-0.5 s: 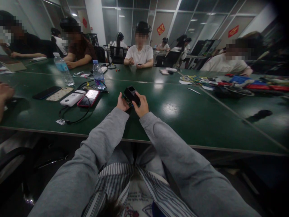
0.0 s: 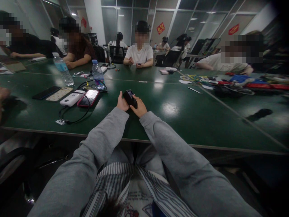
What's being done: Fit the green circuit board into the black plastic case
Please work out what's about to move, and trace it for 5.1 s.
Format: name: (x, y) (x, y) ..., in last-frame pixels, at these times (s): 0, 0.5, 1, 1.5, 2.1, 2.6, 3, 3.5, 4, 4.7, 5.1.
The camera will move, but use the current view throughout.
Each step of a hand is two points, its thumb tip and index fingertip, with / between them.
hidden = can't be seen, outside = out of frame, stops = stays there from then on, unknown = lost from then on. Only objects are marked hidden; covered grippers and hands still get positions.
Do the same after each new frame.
black plastic case: (130, 98) (131, 98) (132, 98) (132, 98) (132, 98) (140, 90) (152, 93) (150, 96) (150, 96) (144, 89) (130, 99)
right hand: (130, 106)/(131, 96) (129, 105)/(133, 96) (129, 105)/(134, 96) (129, 105)/(134, 96) (130, 104)/(134, 95) (139, 96)/(144, 87) (152, 99)/(156, 91) (151, 101)/(154, 94) (151, 100)/(154, 94) (145, 93)/(150, 85) (130, 104)/(132, 95)

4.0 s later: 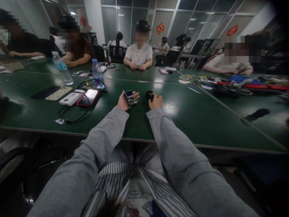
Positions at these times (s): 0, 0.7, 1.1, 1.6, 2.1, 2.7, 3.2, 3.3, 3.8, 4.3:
black plastic case: (149, 96) (144, 88) (130, 99) (131, 98) stops
right hand: (150, 100)/(153, 94) (145, 93)/(150, 85) (130, 104)/(132, 95) (130, 105)/(133, 95) (129, 105)/(133, 96) stops

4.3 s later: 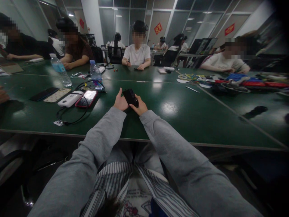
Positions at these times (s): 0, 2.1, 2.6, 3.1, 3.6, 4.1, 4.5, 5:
black plastic case: (131, 98) (137, 96) (138, 96) (138, 95) (139, 95) (137, 95) (139, 95) (135, 98)
left hand: (122, 88)/(133, 90) (126, 87)/(136, 88) (127, 87)/(138, 90) (128, 87)/(136, 90) (135, 95)/(135, 92) (134, 95)/(133, 91) (134, 91)/(139, 93) (130, 91)/(140, 92)
right hand: (129, 105)/(133, 94) (134, 100)/(139, 98) (135, 100)/(139, 98) (135, 100)/(140, 98) (135, 99)/(139, 98) (134, 100)/(137, 98) (136, 100)/(142, 97) (135, 105)/(139, 95)

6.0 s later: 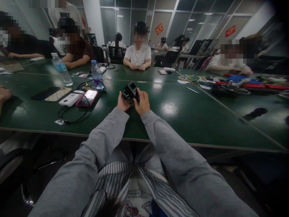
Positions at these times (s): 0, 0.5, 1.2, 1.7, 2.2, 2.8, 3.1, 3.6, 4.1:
black plastic case: (132, 91) (149, 92) (149, 96) (150, 90) (134, 95) (131, 99) (131, 99) (133, 98) (134, 99)
left hand: (121, 91)/(131, 91) (125, 92)/(134, 93) (126, 92)/(136, 93) (125, 92)/(135, 93) (124, 92)/(134, 93) (123, 91)/(134, 93) (128, 90)/(133, 93) (130, 89)/(137, 91) (131, 89)/(137, 91)
right hand: (135, 98)/(137, 88) (150, 97)/(153, 90) (150, 101)/(153, 94) (150, 95)/(155, 89) (135, 98)/(138, 91) (132, 105)/(133, 96) (129, 105)/(132, 96) (133, 99)/(135, 98) (134, 100)/(138, 98)

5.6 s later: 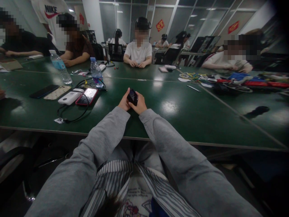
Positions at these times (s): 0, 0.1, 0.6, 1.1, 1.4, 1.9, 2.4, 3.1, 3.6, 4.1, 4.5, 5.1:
black plastic case: (132, 97) (132, 97) (148, 86) (151, 95) (151, 95) (151, 91) (134, 93) (132, 96) (132, 97) (135, 98) stops
left hand: (130, 88)/(137, 91) (128, 87)/(137, 91) (124, 88)/(134, 91) (124, 90)/(134, 91) (124, 90)/(133, 91) (123, 90)/(133, 91) (123, 90)/(135, 91) (129, 87)/(135, 90) (130, 90)/(134, 90) (132, 89)/(137, 88) stops
right hand: (128, 103)/(133, 92) (129, 103)/(133, 92) (145, 91)/(152, 81) (151, 98)/(154, 92) (151, 98)/(154, 93) (151, 95)/(155, 89) (133, 97)/(136, 89) (131, 98)/(132, 92) (133, 97)/(134, 94) (134, 97)/(137, 96) (134, 97)/(140, 97) (135, 97)/(140, 97)

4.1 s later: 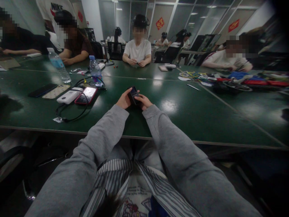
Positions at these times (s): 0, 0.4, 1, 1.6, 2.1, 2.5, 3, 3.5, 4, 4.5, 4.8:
black plastic case: (135, 96) (135, 96) (135, 96) (136, 95) (136, 95) (136, 96) (133, 96) (132, 97) (137, 88) (151, 90) (150, 93)
left hand: (132, 88)/(137, 87) (132, 88)/(137, 87) (134, 88)/(138, 88) (135, 89)/(134, 92) (134, 88)/(133, 93) (134, 89)/(133, 94) (127, 84)/(138, 91) (127, 84)/(137, 92) (124, 84)/(135, 91) (124, 85)/(133, 90) (125, 86)/(133, 91)
right hand: (133, 96)/(137, 94) (133, 96)/(139, 96) (135, 96)/(140, 96) (137, 95)/(142, 94) (136, 95)/(142, 95) (136, 96)/(142, 95) (133, 97)/(138, 96) (131, 97)/(135, 94) (135, 94)/(142, 82) (150, 95)/(156, 87) (149, 97)/(154, 90)

